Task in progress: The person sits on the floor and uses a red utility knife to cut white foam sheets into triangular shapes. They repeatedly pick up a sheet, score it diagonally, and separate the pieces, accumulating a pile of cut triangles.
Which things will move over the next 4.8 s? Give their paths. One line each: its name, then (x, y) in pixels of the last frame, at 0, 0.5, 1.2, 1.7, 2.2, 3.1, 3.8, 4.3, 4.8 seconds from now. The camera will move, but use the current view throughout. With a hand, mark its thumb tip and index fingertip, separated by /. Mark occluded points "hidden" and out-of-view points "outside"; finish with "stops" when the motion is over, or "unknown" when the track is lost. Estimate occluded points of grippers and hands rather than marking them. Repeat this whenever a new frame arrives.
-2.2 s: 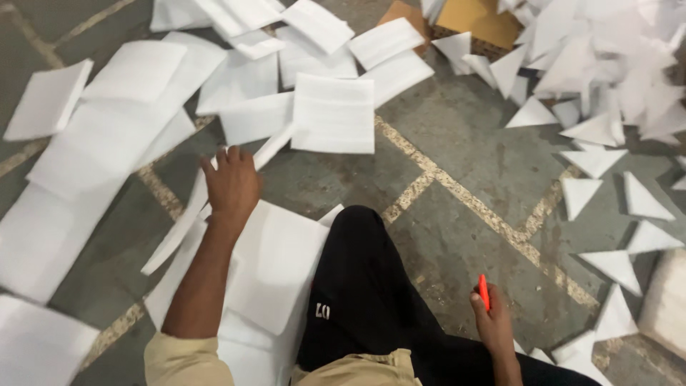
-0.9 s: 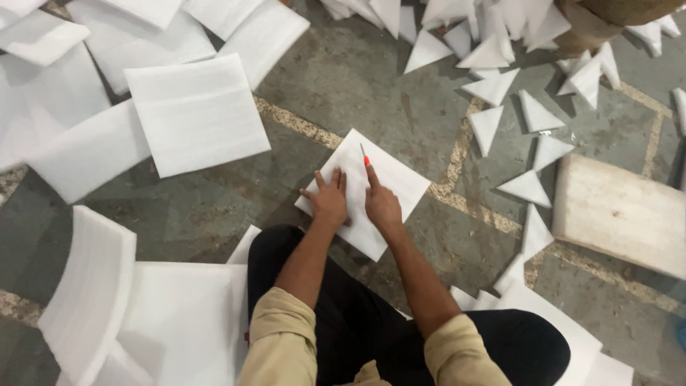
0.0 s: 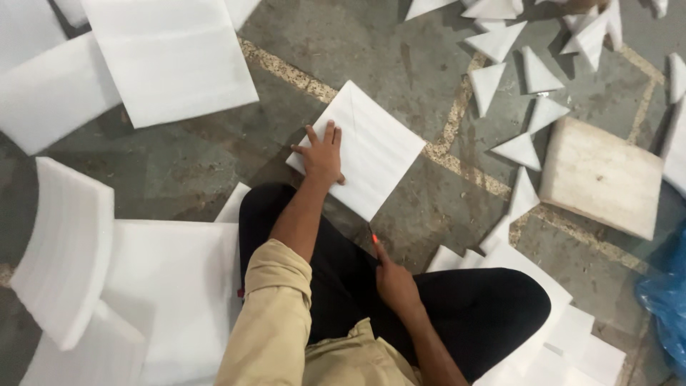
red utility knife: (375, 240) (373, 175) (363, 97) (379, 243) (373, 118) (387, 204) (378, 128) (422, 214) (447, 181)
white foam sheet: (357, 150) (356, 143) (364, 153) (364, 152) (367, 154) (373, 144) (372, 149) (373, 158) (379, 175)
left hand: (342, 183)/(337, 128) (349, 179)/(337, 128) (351, 177)/(346, 122) (355, 177)/(342, 133) (359, 178)/(349, 131) (363, 178)/(356, 146) (368, 178)/(362, 128) (380, 194)/(360, 160) (361, 150)/(347, 140)
right hand: (380, 263)/(379, 235) (375, 202)/(381, 174) (368, 123)/(366, 100) (384, 266)/(385, 239) (371, 146)/(377, 121) (388, 232)/(396, 203) (379, 155)/(382, 128) (416, 229)/(417, 222) (432, 181)/(424, 184)

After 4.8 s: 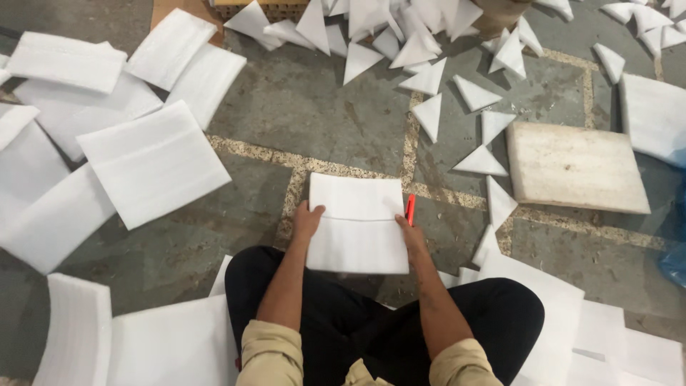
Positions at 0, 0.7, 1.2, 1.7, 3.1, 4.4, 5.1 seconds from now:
red utility knife: (411, 210) (369, 219) (366, 285) (365, 317) (400, 200) (312, 149) (358, 282)
white foam sheet: (357, 223) (341, 228) (338, 266) (339, 278) (473, 80) stops
white foam sheet: (73, 335) (73, 335) (73, 335) (73, 335) (64, 316) (325, 195) (327, 199)
left hand: (324, 205)/(313, 200) (328, 222)/(318, 203) (335, 290)/(334, 260) (336, 328)/(333, 282) (125, 274)/(78, 263) (322, 228)/(302, 179) (324, 227)/(303, 187)
right hand: (396, 214)/(392, 219) (357, 239)/(358, 235) (357, 291)/(363, 252) (367, 324)/(365, 283) (399, 220)/(404, 199) (320, 171)/(316, 147) (370, 303)/(362, 275)

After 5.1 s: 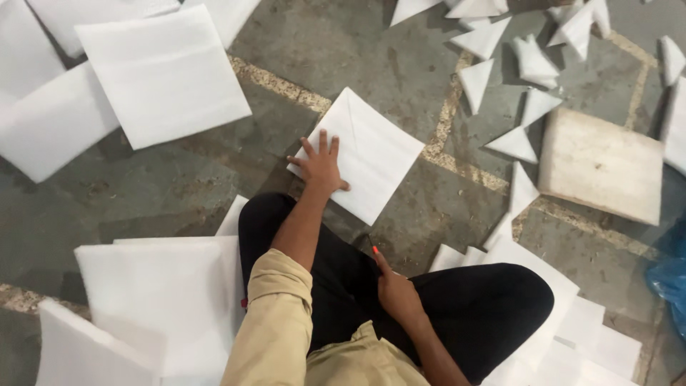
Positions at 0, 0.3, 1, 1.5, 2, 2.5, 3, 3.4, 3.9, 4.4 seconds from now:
red utility knife: (374, 251) (380, 213) (362, 103) (380, 242) (375, 143) (376, 161) (392, 222) (381, 131) (380, 162) (437, 181)
white foam sheet: (357, 157) (356, 151) (365, 156) (369, 150) (370, 157) (372, 153) (382, 147) (379, 153) (377, 148) (400, 168)
left hand: (348, 186)/(334, 137) (358, 190)/(340, 146) (354, 188)/(344, 134) (357, 178)/(345, 126) (361, 184)/(349, 137) (362, 180)/(351, 134) (367, 183)/(358, 154) (364, 186)/(361, 137) (365, 183)/(361, 136) (380, 182)/(369, 161)
right hand: (382, 274)/(380, 244) (384, 243)/(387, 213) (364, 125)/(365, 101) (387, 265)/(385, 238) (376, 170)/(381, 144) (381, 186)/(381, 165) (396, 247)/(399, 217) (382, 160)/(386, 134) (383, 189)/(384, 164) (431, 200)/(434, 193)

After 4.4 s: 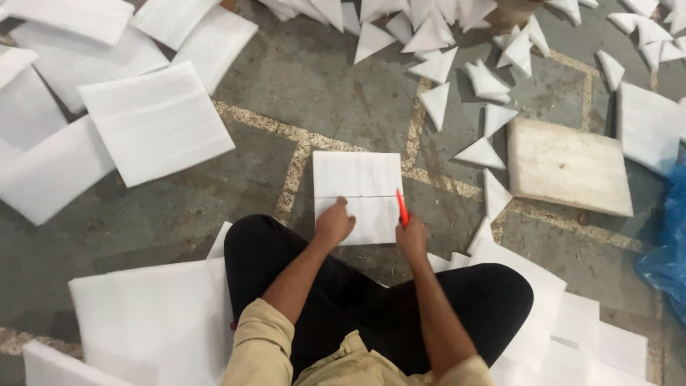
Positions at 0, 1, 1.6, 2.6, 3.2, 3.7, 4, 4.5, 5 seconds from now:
red utility knife: (402, 208) (377, 200) (365, 263) (434, 220) (427, 219) (420, 223) (399, 215) stops
white foam sheet: (358, 197) (353, 206) (345, 278) (352, 246) hidden hidden hidden hidden hidden
white foam sheet: (150, 324) (150, 324) (150, 324) (150, 324) (150, 324) (100, 324) (48, 289) (44, 220) (215, 240)
white foam sheet: (64, 368) (64, 368) (64, 368) (64, 368) (64, 368) outside outside (39, 248) (39, 248)
white foam sheet: hidden hidden hidden hidden hidden hidden (68, 296) (177, 226) (177, 226)
left hand: (350, 217)/(338, 199) (343, 196)/(339, 188) (346, 277)/(348, 249) (369, 217)/(381, 178) (227, 252)/(170, 235) (204, 236)/(191, 223) (195, 231)/(145, 204) (83, 248)/(58, 238) (100, 251)/(98, 247)
right hand: (400, 226)/(402, 220) (367, 210)/(366, 206) (355, 289)/(362, 247) (429, 228)/(431, 206) (419, 224)/(415, 207) (407, 229)/(411, 211) (384, 230)/(393, 209) stops

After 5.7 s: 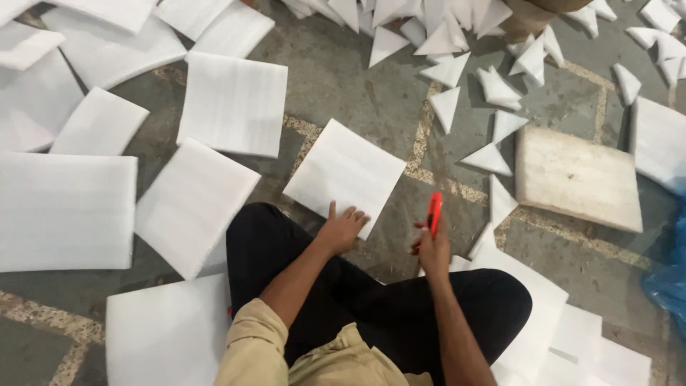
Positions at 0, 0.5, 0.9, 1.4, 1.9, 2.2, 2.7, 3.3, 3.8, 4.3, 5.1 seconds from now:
red utility knife: (434, 214) (342, 156) (333, 132) (351, 232) (355, 211) (337, 146) (333, 143) (357, 218) (340, 146) (358, 244) (345, 142)
white foam sheet: (345, 178) (336, 174) (334, 174) (326, 167) (331, 170) (332, 172) (331, 168) (338, 164) (336, 170) stops
left hand: (360, 233)/(365, 209) (329, 206)/(317, 157) (331, 209)/(319, 160) (327, 201)/(313, 152) (334, 212)/(318, 168) (331, 211)/(319, 160) (331, 209)/(320, 161) (339, 199)/(320, 165) (338, 205)/(323, 160) (339, 198)/(324, 159) (338, 206)/(330, 160)
right hand: (425, 230)/(436, 208) (345, 182)/(347, 156) (337, 152)/(336, 131) (358, 255)/(354, 231) (360, 236)/(361, 209) (340, 171)/(342, 146) (341, 163)/(337, 143) (363, 245)/(364, 219) (343, 165)/(344, 144) (364, 263)/(362, 239) (347, 166)/(350, 143)

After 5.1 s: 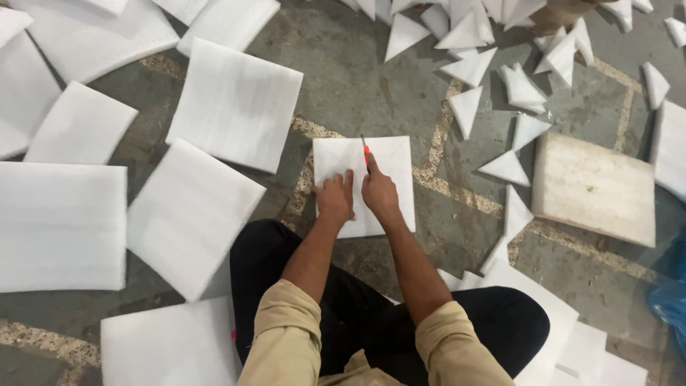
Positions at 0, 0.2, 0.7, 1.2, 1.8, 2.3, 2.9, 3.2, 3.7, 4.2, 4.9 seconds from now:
red utility knife: (367, 152) (365, 152) (380, 280) (429, 205) (410, 198) (390, 220) (380, 271) (384, 280) (441, 246) (449, 257) (466, 251)
white foam sheet: (363, 187) (364, 186) (367, 187) (377, 205) (380, 200) (360, 219) (355, 255) (373, 284) (371, 249) (400, 275) hidden
left hand: (355, 219)/(348, 169) (355, 218)/(349, 170) (361, 215)/(351, 175) (350, 201)/(327, 182) (387, 195)/(365, 179) (341, 191)/(333, 174) (349, 229)/(345, 200) (352, 303)/(367, 244) (347, 251)/(321, 218) (388, 287)/(387, 230) (374, 74)/outside
right hand: (368, 178)/(372, 153) (366, 174)/(369, 151) (385, 296)/(389, 272) (419, 214)/(425, 212) (398, 200)/(392, 196) (374, 240)/(379, 229) (371, 282)/(380, 254) (374, 300)/(387, 253) (415, 260)/(434, 237) (424, 270)/(440, 240) (458, 251)/(455, 228)

